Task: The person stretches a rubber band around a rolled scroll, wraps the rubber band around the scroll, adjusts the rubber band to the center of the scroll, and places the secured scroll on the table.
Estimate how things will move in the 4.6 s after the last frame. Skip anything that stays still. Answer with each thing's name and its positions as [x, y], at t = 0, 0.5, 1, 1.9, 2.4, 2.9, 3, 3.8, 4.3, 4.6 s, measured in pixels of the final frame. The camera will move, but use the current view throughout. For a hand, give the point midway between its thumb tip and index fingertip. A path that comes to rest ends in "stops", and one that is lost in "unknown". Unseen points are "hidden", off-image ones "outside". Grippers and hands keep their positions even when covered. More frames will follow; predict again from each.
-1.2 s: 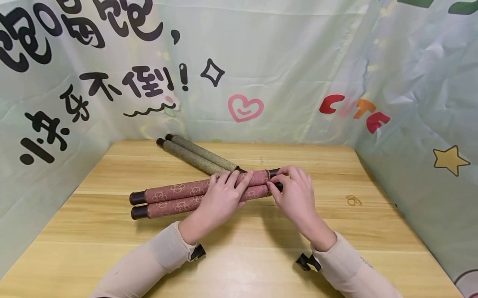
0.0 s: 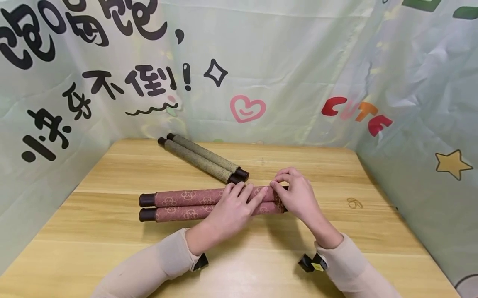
red patterned scroll: [214, 204] [217, 194] [216, 192] [213, 191] [216, 196] [216, 192] [217, 192] [219, 194] [219, 197] [221, 192]
yellow rubber band: [276, 196] [271, 178] [269, 174] [266, 183] [269, 195] [271, 189] [271, 190] [271, 191] [268, 205] [269, 196]
left hand: [265, 202] [258, 188] [256, 184] [254, 188] [258, 197] [256, 194] [257, 195] [252, 198] [257, 204] [257, 198]
right hand: [276, 184] [276, 180] [277, 180] [273, 184] [266, 195] [271, 192] [270, 195] [276, 194] [265, 199] [267, 195]

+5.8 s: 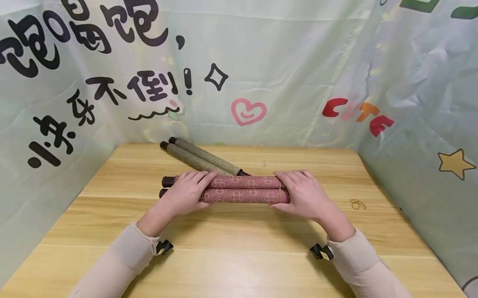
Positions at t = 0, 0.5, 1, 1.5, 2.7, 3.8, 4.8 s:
yellow rubber band: [282, 189] [279, 185] [279, 190] [278, 191] [275, 190] [274, 194] [269, 192]
left hand: [218, 189] [219, 188] [224, 190] [226, 193] stops

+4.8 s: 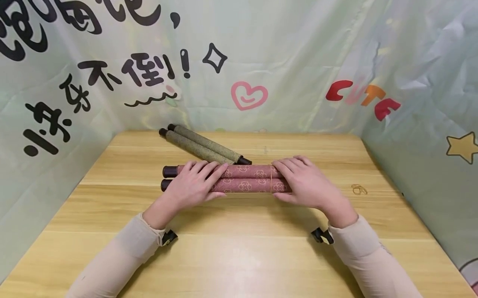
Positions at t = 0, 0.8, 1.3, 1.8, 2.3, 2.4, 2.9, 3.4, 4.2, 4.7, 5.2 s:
red patterned scroll: [238, 179] [240, 180] [241, 183] [245, 191] [241, 184] [241, 184] [242, 186] [245, 189] [248, 195] [242, 185] [241, 186]
yellow rubber band: [271, 178] [265, 179] [266, 184] [260, 198] [259, 184] [259, 184] [260, 186] [255, 189] [251, 200] [244, 185] [242, 186]
left hand: [229, 181] [231, 183] [233, 186] [238, 193] [233, 187] [233, 186] [234, 190] [236, 192] [241, 196] [233, 188] [231, 188]
right hand: [277, 180] [273, 183] [269, 184] [256, 193] [268, 186] [267, 186] [263, 189] [256, 194] [247, 198] [269, 186] [272, 188]

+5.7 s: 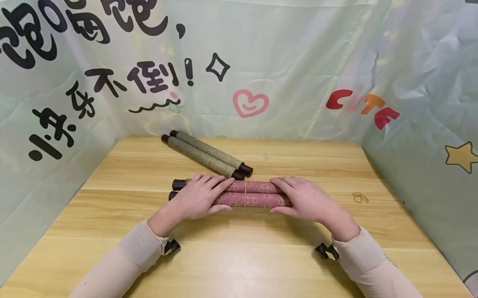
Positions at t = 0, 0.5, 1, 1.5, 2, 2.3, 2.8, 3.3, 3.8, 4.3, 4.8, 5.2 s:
right hand: [275, 196] [273, 206] [271, 202] [267, 191] [268, 190] [269, 187] [271, 187] [282, 186] [309, 182] [349, 185] [363, 194] [363, 199]

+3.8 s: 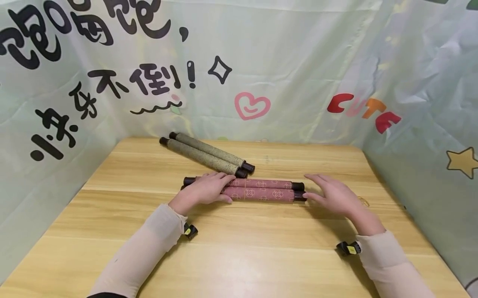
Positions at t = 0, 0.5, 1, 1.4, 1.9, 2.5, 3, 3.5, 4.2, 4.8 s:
yellow rubber band: [364, 201] [362, 200] [360, 200] [358, 201] [354, 197] [337, 183] [318, 171] [297, 165] [288, 167] [285, 169]
right hand: [310, 185] [350, 189] [363, 198] [364, 202] [359, 198] [340, 182] [321, 171] [302, 163] [293, 169] [292, 169]

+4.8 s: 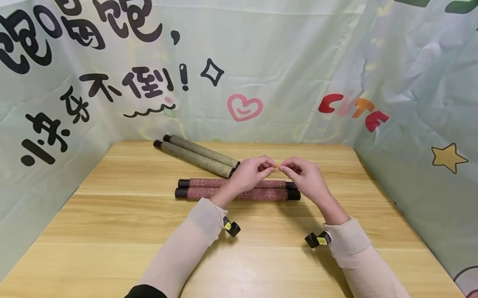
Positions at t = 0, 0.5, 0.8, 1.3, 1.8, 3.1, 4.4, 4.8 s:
yellow rubber band: [277, 168] [280, 164] [299, 166] [294, 164] [285, 174] [293, 172] stops
left hand: [279, 170] [275, 166] [271, 163] [273, 163] [281, 169] [261, 163] [212, 158] [209, 163]
right hand: [285, 169] [293, 163] [300, 160] [297, 161] [289, 167] [298, 163] stops

